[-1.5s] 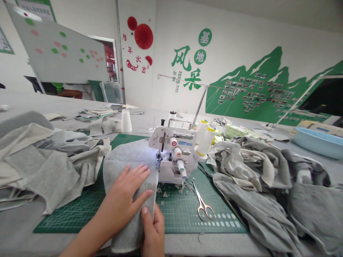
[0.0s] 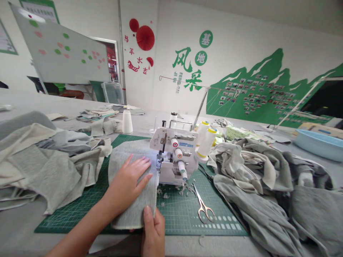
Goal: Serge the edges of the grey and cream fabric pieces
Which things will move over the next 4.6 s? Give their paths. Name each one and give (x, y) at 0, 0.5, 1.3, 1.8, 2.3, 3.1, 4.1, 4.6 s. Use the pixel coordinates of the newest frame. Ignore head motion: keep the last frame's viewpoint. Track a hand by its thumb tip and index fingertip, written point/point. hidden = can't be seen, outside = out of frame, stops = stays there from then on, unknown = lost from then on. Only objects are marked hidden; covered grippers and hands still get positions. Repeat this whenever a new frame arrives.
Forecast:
light grey fabric piece: (133, 182) (133, 176) (133, 172) (134, 168) (134, 164) (134, 162) (134, 158) (133, 157)
left hand: (151, 176)/(153, 164) (145, 208)/(152, 185) (145, 195)/(152, 179) (147, 190)/(153, 176) (146, 183)/(154, 171) (140, 192)/(153, 184) (142, 187)/(156, 179) (144, 190)/(156, 176)
right hand: (148, 207)/(135, 217) (147, 208)/(134, 210) (146, 205)/(134, 223) (144, 206)/(131, 221) (143, 207)/(130, 217) (142, 207)/(130, 220) (104, 214)/(115, 179) (108, 217)/(114, 186)

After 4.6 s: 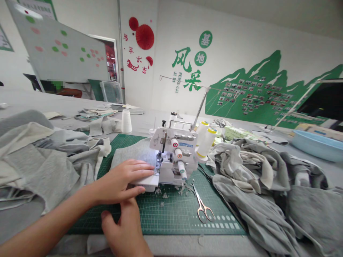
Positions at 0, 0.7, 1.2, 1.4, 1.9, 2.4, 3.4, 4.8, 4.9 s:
light grey fabric piece: (133, 157) (127, 164) (122, 175) (121, 177) (121, 178) (121, 179) (124, 179) stops
left hand: (144, 190)/(156, 176) (149, 201)/(157, 174) (162, 213)/(160, 176) (161, 207)/(160, 175) (150, 207)/(157, 182) (154, 200)/(157, 177) (151, 208)/(157, 185) (147, 218)/(154, 189) (147, 217)/(154, 187)
right hand: (107, 217)/(113, 186) (126, 204)/(119, 202) (134, 216)/(131, 218) (139, 215)/(136, 216) (144, 214)/(138, 211) (142, 216)/(134, 217) (145, 217)/(134, 216) (139, 221)/(131, 217) (140, 220)/(131, 216)

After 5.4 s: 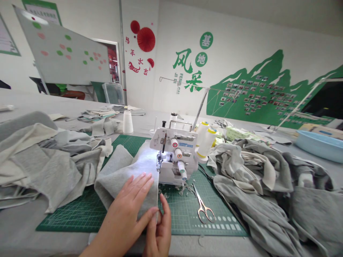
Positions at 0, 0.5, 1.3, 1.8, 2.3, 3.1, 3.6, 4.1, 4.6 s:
light grey fabric piece: (128, 177) (129, 173) (131, 168) (132, 167) (133, 165) (133, 161) (132, 158) (131, 156) (127, 160)
left hand: (153, 205)/(157, 180) (154, 195)/(156, 175) (148, 186)/(158, 179) (146, 198)/(154, 183) (148, 194)/(155, 180) (144, 191)/(155, 179) (141, 190)/(156, 179) (146, 202)/(157, 174) (151, 207)/(157, 172)
right hand: (155, 215)/(159, 198) (150, 211)/(140, 225) (148, 211)/(135, 222) (146, 212)/(132, 222) (145, 212)/(132, 221) (146, 212)/(133, 215) (144, 213)/(134, 212) (109, 214)/(117, 184) (117, 219)/(124, 193)

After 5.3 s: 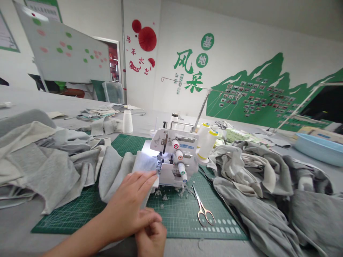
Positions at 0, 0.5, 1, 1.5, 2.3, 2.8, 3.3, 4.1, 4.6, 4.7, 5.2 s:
light grey fabric piece: (124, 175) (124, 181) (124, 182) (124, 183) (124, 184) (124, 183) (126, 183) (126, 182) stops
left hand: (154, 211)/(160, 179) (153, 212)/(161, 182) (151, 217)/(159, 187) (151, 209)/(159, 182) (148, 214)/(158, 186) (152, 208)/(159, 181) (149, 221)/(157, 191) (155, 208)/(160, 180) (149, 219)/(159, 190) (149, 221)/(158, 191) (153, 211)/(159, 183)
right hand: (134, 217)/(131, 218) (148, 219)/(143, 224) (137, 217)/(139, 213) (141, 216)/(133, 230) (141, 217)/(135, 226) (142, 217)/(135, 225) (139, 217)/(133, 227) (140, 220)/(135, 228) (138, 218)/(130, 225) (138, 218)/(131, 224) (140, 221)/(135, 225)

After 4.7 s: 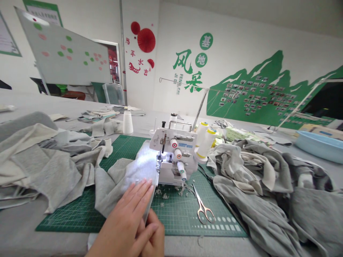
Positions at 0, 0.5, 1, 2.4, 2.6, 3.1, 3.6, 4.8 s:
light grey fabric piece: (126, 180) (126, 179) (127, 178) (129, 174) (129, 174) (130, 170) (131, 172) (130, 166)
left hand: (149, 219)/(157, 189) (153, 208)/(158, 181) (155, 200)/(158, 177) (151, 192)/(157, 176) (146, 188)/(156, 175) (151, 180)/(156, 172) (145, 202)/(155, 185) (151, 185)/(158, 173)

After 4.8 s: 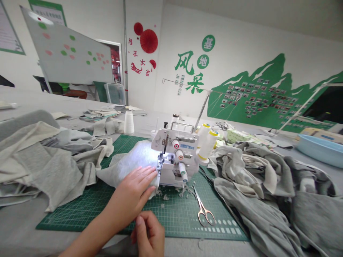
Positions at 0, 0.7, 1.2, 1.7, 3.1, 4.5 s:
light grey fabric piece: (132, 166) (132, 165) (132, 157) (130, 157) (124, 157) (126, 158)
metal scissors: (202, 208) (201, 209) (206, 215) (209, 210) (166, 215) (149, 169)
left hand: (153, 186)/(160, 174) (146, 194)/(158, 186) (150, 180)/(155, 184) (149, 176)/(156, 176) (154, 161)/(154, 162) (149, 159)/(147, 164)
right hand: (140, 216)/(131, 228) (198, 220)/(200, 210) (212, 227)/(207, 222) (215, 218)/(211, 217) (162, 221)/(157, 223) (151, 162)/(150, 180)

